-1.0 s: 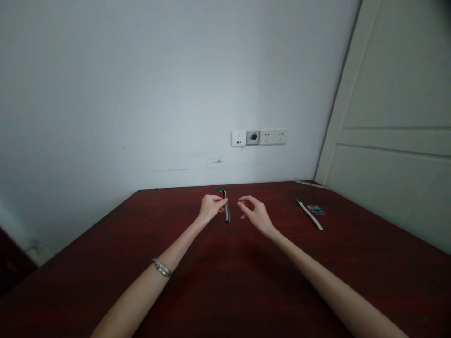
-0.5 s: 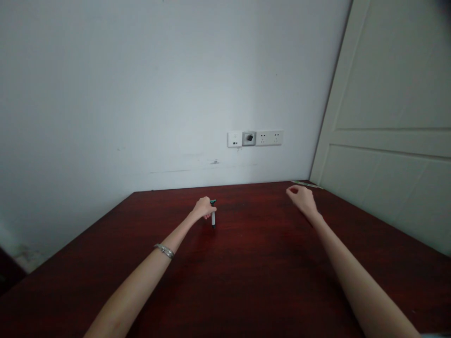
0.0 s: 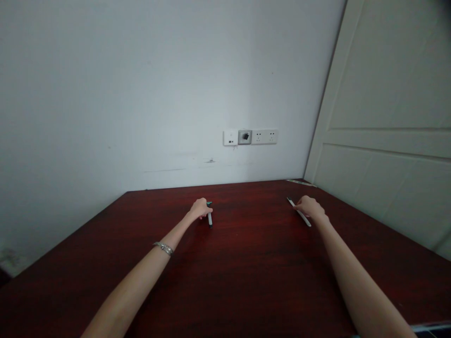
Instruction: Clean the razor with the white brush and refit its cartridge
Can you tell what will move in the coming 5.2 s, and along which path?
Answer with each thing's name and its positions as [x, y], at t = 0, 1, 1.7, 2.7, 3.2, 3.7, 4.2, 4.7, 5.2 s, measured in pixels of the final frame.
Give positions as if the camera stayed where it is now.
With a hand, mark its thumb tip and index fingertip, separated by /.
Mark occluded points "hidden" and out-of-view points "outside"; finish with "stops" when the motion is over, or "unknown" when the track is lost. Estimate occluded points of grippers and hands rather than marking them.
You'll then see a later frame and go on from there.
white toothbrush: [300, 213] [294, 211] [238, 216] [221, 221] stops
clear razor cartridge pack: [305, 208] [305, 208] [305, 208] [305, 208] [305, 208] [305, 208] [307, 207] [307, 207] [286, 208]
left hand: [210, 211]/[207, 215] [214, 208]/[206, 215] [204, 203]/[201, 214] stops
right hand: [294, 207]/[297, 207] [290, 208]/[293, 208] [238, 213]/[239, 215] [220, 219]/[219, 217] [267, 201]/[266, 198] [304, 210]/[310, 198] [301, 209]/[305, 199] [304, 209]/[304, 199] unknown

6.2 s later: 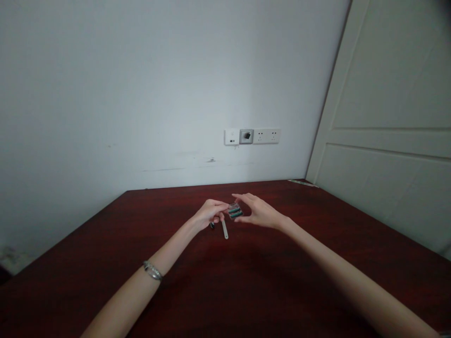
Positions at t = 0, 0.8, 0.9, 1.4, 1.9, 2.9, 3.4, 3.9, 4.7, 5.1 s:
left hand: [230, 206]/[231, 209] [213, 200]/[215, 201] [212, 200]/[213, 202] [206, 197]/[207, 200] [201, 198]/[203, 201] [182, 204]/[184, 205] [184, 205]/[187, 206] stops
right hand: [237, 221]/[231, 195] [235, 215]/[232, 201] [234, 216]/[231, 202] [232, 217]/[230, 203] [233, 216]/[230, 203] [254, 205]/[253, 202] [254, 206]/[253, 204] [234, 212]/[234, 199] [232, 215]/[230, 199] [232, 216]/[231, 198]

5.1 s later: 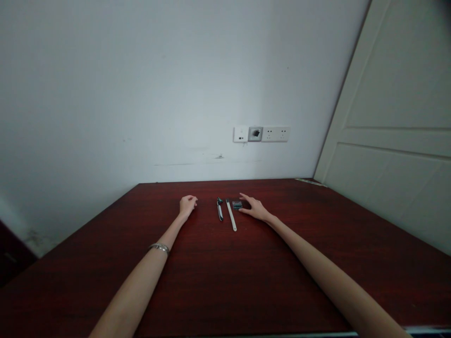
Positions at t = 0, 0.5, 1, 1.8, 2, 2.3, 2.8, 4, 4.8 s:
silver and black razor handle: [220, 211] [220, 211] [220, 209] [219, 208] [220, 205] [226, 196] [236, 197] [237, 199] [241, 206]
small dark razor cartridge: [220, 201] [220, 201] [220, 200] [221, 200] [220, 195] [228, 183] [240, 181] [237, 185] [235, 190]
left hand: [195, 199]/[198, 201] [218, 204]/[214, 211] [225, 211]/[218, 214] [222, 214]/[218, 215] [222, 210]/[219, 213] [228, 201]/[224, 207] [237, 204]/[233, 208] [238, 210]/[235, 215] [220, 181]/[236, 186]
right hand: [240, 210]/[239, 193] [246, 201]/[246, 191] [241, 209]/[240, 194] [243, 205]/[243, 192] [246, 200]/[244, 192] [247, 192]/[243, 193] [242, 193]/[235, 192] [239, 197]/[237, 195] [238, 194]/[238, 203]

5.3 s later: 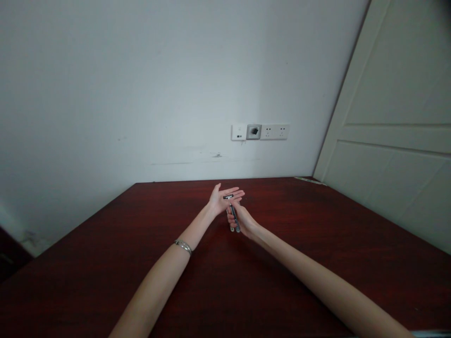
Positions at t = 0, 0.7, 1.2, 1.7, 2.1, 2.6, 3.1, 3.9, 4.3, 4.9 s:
silver and black razor handle: [234, 214] [235, 212] [237, 210] [240, 208] [241, 206] [241, 208] [242, 207] [237, 186] [230, 186] [229, 187]
small dark razor cartridge: [228, 197] [229, 195] [231, 200] [230, 205] [222, 204] [211, 203] [216, 212] stops
left hand: [221, 184]/[238, 189] [223, 185]/[240, 190] [223, 187]/[239, 191] [229, 193]/[239, 194] [219, 193]/[226, 193] [206, 191]/[214, 193] [205, 192]/[214, 194] [229, 191]/[230, 189] [235, 193]/[236, 190] [234, 193]/[232, 194]
right hand: [229, 199]/[230, 211] [230, 198]/[233, 211] [234, 196]/[234, 209] [237, 193]/[236, 207] [238, 192]/[237, 205] [240, 193]/[237, 205] [240, 193]/[237, 205] [237, 180]/[236, 181] [230, 182]/[229, 179] [228, 206]/[231, 204]

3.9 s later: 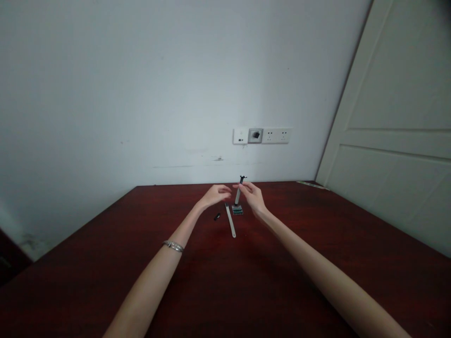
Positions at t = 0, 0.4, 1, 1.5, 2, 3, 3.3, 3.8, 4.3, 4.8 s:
silver and black razor handle: [239, 191] [232, 190] [230, 192] [231, 192] [231, 191] [224, 193] [224, 195] stops
white toothbrush: [230, 221] [230, 221] [230, 221] [231, 222] [232, 220] [251, 182] [244, 183] [244, 184] stops
left hand: [230, 195]/[232, 193] [237, 198]/[238, 194] [235, 198]/[234, 199] [237, 199]/[236, 199] [236, 198]/[235, 199] [228, 199]/[226, 193] [227, 203]/[227, 198] stops
right hand: [239, 185]/[238, 185] [232, 186]/[231, 184] [229, 211]/[232, 208] [228, 219]/[229, 212] [230, 219]/[232, 215] [254, 187]/[247, 181] [253, 185]/[240, 179] [255, 187]/[243, 180] stops

